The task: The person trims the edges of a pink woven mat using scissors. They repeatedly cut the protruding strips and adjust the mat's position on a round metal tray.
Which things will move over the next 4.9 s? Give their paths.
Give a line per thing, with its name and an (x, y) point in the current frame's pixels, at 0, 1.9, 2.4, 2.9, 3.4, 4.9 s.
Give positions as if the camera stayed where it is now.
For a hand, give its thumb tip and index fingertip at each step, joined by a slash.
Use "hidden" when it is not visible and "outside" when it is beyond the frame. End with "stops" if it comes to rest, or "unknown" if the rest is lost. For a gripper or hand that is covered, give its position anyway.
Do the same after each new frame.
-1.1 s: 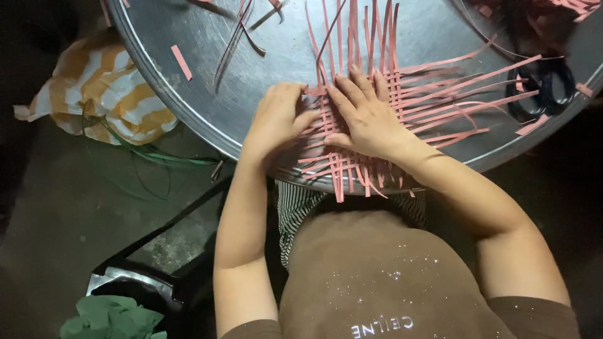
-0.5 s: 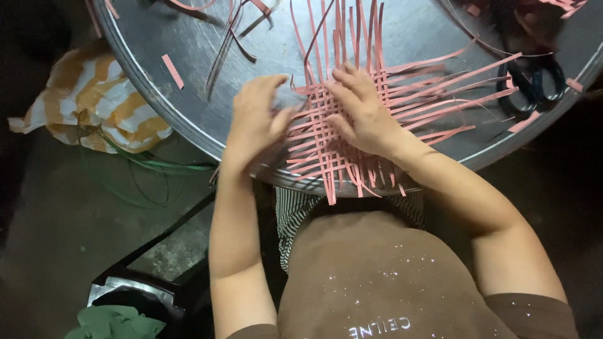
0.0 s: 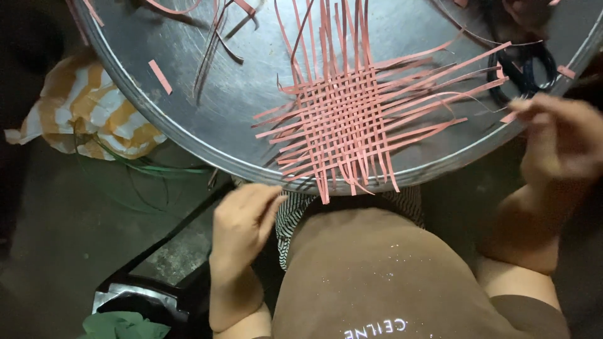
dark-handled scissors: (511, 45) (547, 209) (453, 214) (431, 196) (412, 199) (420, 192)
left hand: (282, 196)/(280, 189) (329, 166)/(338, 162) (320, 166)/(323, 157) (316, 169)/(319, 160) (315, 175)/(319, 164) (326, 179)/(332, 169)
right hand: (542, 112)/(524, 106) (527, 224)/(533, 193) (486, 244)/(432, 222) (467, 216)/(408, 212) (440, 211)/(389, 215) (447, 202)/(394, 206)

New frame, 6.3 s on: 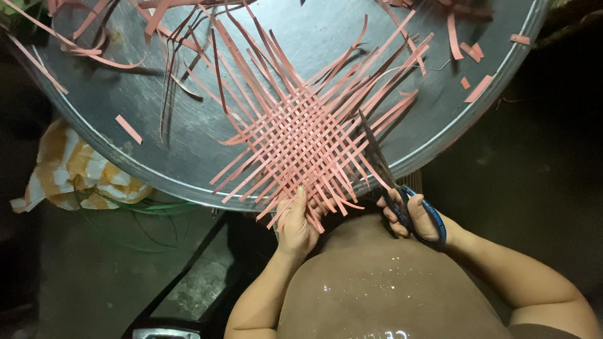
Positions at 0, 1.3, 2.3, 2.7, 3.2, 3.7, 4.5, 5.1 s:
pink woven mat: (299, 138) (297, 139) (290, 138) (286, 137) (288, 140) (292, 142) stops
dark-handled scissors: (394, 186) (390, 182) (389, 177) (389, 179) (380, 166) (382, 166) (380, 168) (378, 157)
left hand: (302, 198)/(308, 187) (301, 188)/(310, 178) (296, 190)/(301, 177) (291, 192)/(293, 180) (295, 193)/(298, 180) (298, 193)/(302, 179) (297, 192)/(300, 179) (299, 200)/(306, 189)
right hand: (419, 191)/(377, 207) (421, 184)/(378, 201) (419, 175)/(376, 199) (419, 184)/(380, 206) (410, 168)/(377, 196) (411, 166)/(383, 199) (405, 168)/(385, 199) (409, 153)/(371, 183)

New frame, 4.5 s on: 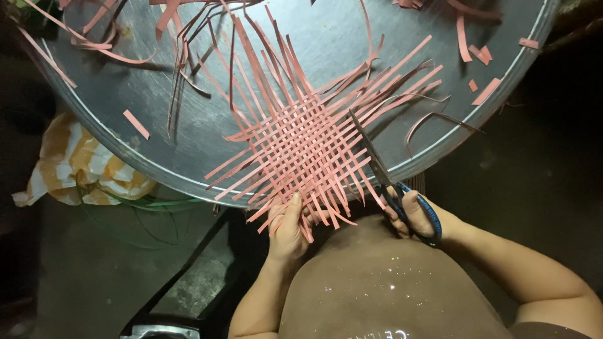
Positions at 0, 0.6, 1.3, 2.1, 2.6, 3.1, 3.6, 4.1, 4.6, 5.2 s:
pink woven mat: (301, 147) (300, 151) (302, 150) (304, 155) (304, 153) (303, 162) (301, 161) (301, 161) (301, 163) (303, 167)
dark-handled scissors: (386, 185) (386, 174) (383, 181) (384, 167) (383, 169) (380, 168) (377, 168) (378, 169) (375, 164) (376, 164)
left hand: (300, 197)/(304, 184) (300, 205)/(308, 195) (294, 203)/(299, 193) (302, 211)/(307, 200) (303, 210)/(309, 200) (301, 217)/(308, 208) (302, 216)/(310, 207) (302, 211)/(312, 204) (300, 216)/(311, 210) (300, 222)/(311, 217)
right hand: (412, 189)/(386, 216) (418, 174)/(374, 199) (409, 184)/(374, 204) (413, 163)/(369, 190) (411, 169)/(375, 192) (412, 166)/(371, 191) (409, 166)/(370, 192) (409, 165)/(372, 193) (408, 157)/(367, 188) (408, 158)/(368, 189)

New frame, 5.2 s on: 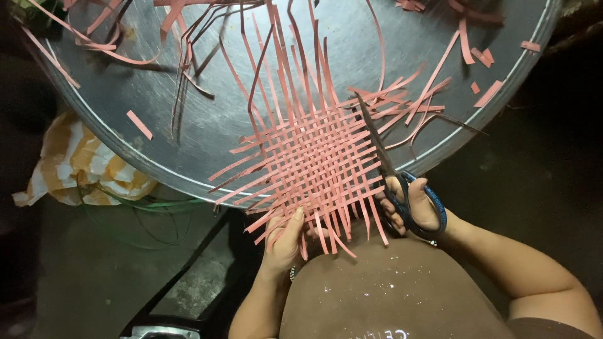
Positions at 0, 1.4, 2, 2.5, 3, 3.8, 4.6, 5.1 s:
pink woven mat: (314, 159) (304, 173) (304, 174) (305, 175) (307, 178) (291, 200) (289, 192) (287, 161)
dark-handled scissors: (391, 171) (394, 165) (394, 162) (400, 158) (405, 145) (403, 231) (402, 242) (422, 210)
left hand: (300, 214)/(312, 211) (297, 226)/(307, 231) (298, 226)/(307, 227) (297, 223)/(306, 223) (295, 221)/(305, 239) (244, 222)/(226, 238) (236, 217)/(210, 246) (248, 195)/(260, 206)
right hand: (428, 174)/(377, 195) (438, 164)/(390, 194) (436, 162)/(394, 189) (439, 157)/(401, 185) (447, 145)/(405, 176) (429, 267)/(388, 228) (424, 282)/(389, 242) (417, 250)/(428, 216)

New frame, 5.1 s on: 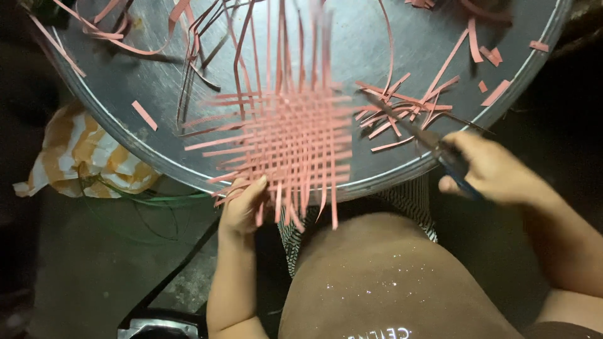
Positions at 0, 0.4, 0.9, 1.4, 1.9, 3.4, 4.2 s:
pink woven mat: (294, 139) (310, 146) (316, 147) (317, 146) (315, 146) stops
dark-handled scissors: (433, 144) (427, 87) (408, 68) stops
left hand: (266, 179)/(280, 188) (292, 184)/(307, 183) (306, 196)/(293, 222) (295, 235)/(286, 245) (316, 203)/(310, 145) (303, 211)/(296, 162) (288, 175)/(292, 161)
right hand: (441, 183)/(442, 152) (429, 123)/(454, 92) (418, 95)/(431, 61) (422, 95)/(433, 52) (334, 180)/(320, 150) (335, 179)/(315, 150) (318, 163)/(309, 148)

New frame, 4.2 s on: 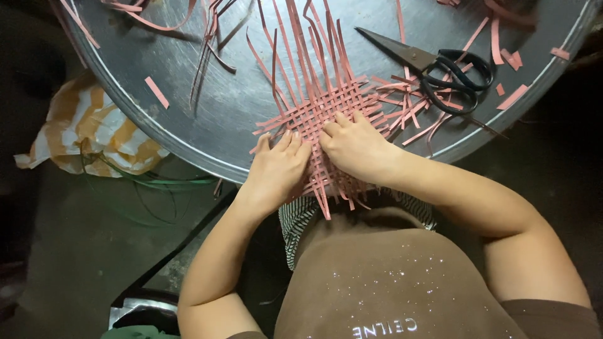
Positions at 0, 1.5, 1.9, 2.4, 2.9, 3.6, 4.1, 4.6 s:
left hand: (303, 160)/(307, 146) (307, 175)/(306, 151) (305, 170)/(306, 148) (303, 161)/(306, 148) (304, 175)/(309, 144) (305, 179)/(308, 145) (311, 188)/(308, 146) (307, 183)/(309, 147)
right hand: (332, 151)/(325, 135) (330, 148)/(328, 138) (327, 149)/(326, 138) (327, 147)/(325, 137) (332, 157)/(325, 135) (334, 159)/(325, 137) (344, 166)/(327, 138) (342, 162)/(325, 138)

